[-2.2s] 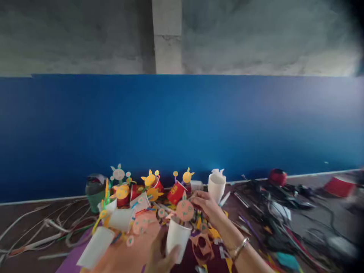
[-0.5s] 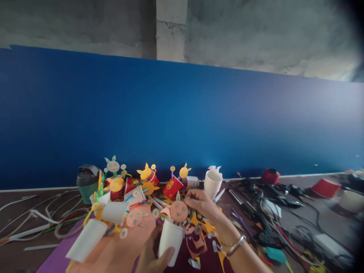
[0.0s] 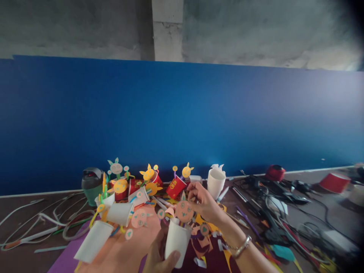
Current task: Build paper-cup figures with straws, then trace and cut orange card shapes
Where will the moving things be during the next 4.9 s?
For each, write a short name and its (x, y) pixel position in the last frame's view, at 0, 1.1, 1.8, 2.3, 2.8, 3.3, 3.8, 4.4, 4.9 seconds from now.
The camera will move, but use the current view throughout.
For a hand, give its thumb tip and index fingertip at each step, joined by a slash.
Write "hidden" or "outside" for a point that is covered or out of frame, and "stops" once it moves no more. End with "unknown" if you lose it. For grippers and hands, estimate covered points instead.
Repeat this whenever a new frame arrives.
white cup figure with orange card face and straw arms: (178, 237) (176, 239) (166, 217) (168, 223) (161, 219) (157, 211) (156, 209) (157, 208) (158, 211)
left hand: (177, 249)/(177, 228) (175, 246)/(175, 221) (154, 221)/(153, 210) (153, 217)/(155, 206) unknown
right hand: (187, 204)/(188, 192) (179, 202)/(182, 209) (170, 236)/(164, 215) (173, 244)/(165, 222) (173, 205)/(172, 207) (165, 236)/(168, 241) (164, 236)/(164, 244) (160, 233)/(164, 237) (161, 231)/(164, 238)

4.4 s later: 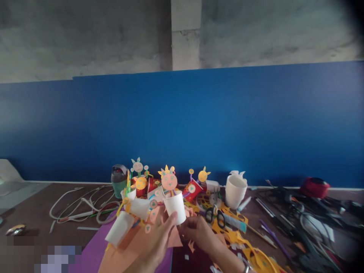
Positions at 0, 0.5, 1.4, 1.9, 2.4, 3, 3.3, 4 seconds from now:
white cup figure with orange card face and straw arms: (175, 206) (176, 209) (172, 203) (168, 197) (177, 207) (181, 210) (175, 205) (188, 219)
black-handled scissors: (215, 215) (215, 215) (211, 212) (218, 203) (194, 234) (194, 238) (198, 234) (207, 231)
left hand: (175, 211)/(173, 201) (179, 212)/(178, 205) (179, 205)/(176, 199) (173, 199)/(173, 193) (182, 211)/(180, 197) (185, 216)/(184, 201) (181, 210)/(178, 199) (193, 233)/(191, 211)
right hand: (178, 230)/(181, 236) (178, 229)/(180, 237) (213, 213)/(215, 204) (223, 214)/(215, 203) (204, 252)/(195, 237) (203, 250)/(194, 246) (202, 243)/(197, 237) (207, 204)/(205, 207)

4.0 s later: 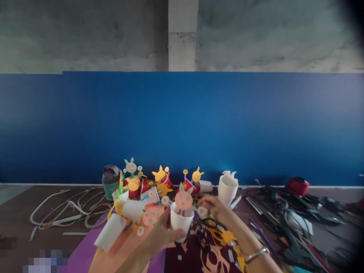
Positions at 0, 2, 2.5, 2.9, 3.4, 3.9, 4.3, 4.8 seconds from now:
white cup figure with orange card face and straw arms: (181, 219) (148, 193) (138, 190) stops
plain white paper cup: hidden hidden hidden hidden hidden hidden (229, 178) (174, 224)
left hand: (186, 233)/(185, 211) (153, 195)/(150, 186) unknown
right hand: (201, 204)/(199, 206) (197, 196)/(194, 197) (230, 166)/(226, 170) (232, 160)/(228, 164) (234, 192)/(228, 180) unknown

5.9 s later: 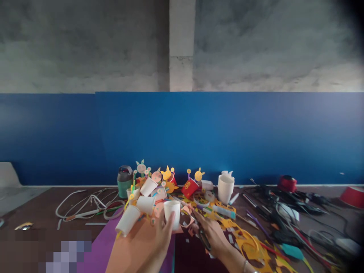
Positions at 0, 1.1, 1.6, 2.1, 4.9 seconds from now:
black-handled scissors: (200, 231) hidden (203, 233) (203, 233) (192, 235)
plain white paper cup: (172, 214) (174, 215) (176, 217) (178, 219) hidden

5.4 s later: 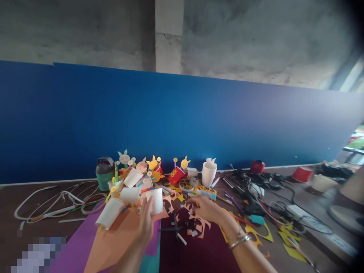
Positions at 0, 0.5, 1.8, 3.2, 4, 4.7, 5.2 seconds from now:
plain white paper cup: hidden (157, 202) (154, 201) hidden (158, 201) (167, 202) (164, 203)
thin wooden stick: (225, 201) (218, 193) (176, 196) (175, 206) stops
right hand: (199, 208)/(188, 198) (223, 194)/(221, 197) (184, 203)/(180, 206) (181, 209)/(177, 213) (186, 210)/(177, 203) (182, 210)/(177, 215) (181, 209)/(175, 209)

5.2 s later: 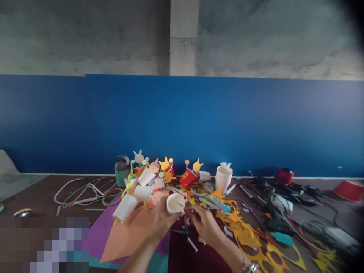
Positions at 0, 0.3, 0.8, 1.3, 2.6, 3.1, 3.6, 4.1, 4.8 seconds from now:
plain white paper cup: (175, 205) (176, 208) (177, 211) (176, 206) (173, 204) (174, 204) (175, 206) (175, 206) (168, 200)
left hand: (181, 211)/(175, 199) (184, 218)/(176, 200) (186, 224)/(179, 205) (184, 218)/(177, 199) (180, 210)/(172, 195) (180, 210)/(172, 196) (183, 213)/(177, 200) (182, 214)/(174, 200) (177, 206)/(170, 195)
right hand: (191, 213)/(186, 211) (195, 213)/(186, 211) (196, 216)/(188, 218) (197, 211)/(193, 211) (193, 215)/(190, 218) (193, 215)/(189, 219) (187, 215)/(187, 224) (190, 218)/(191, 225) (197, 215)/(198, 225)

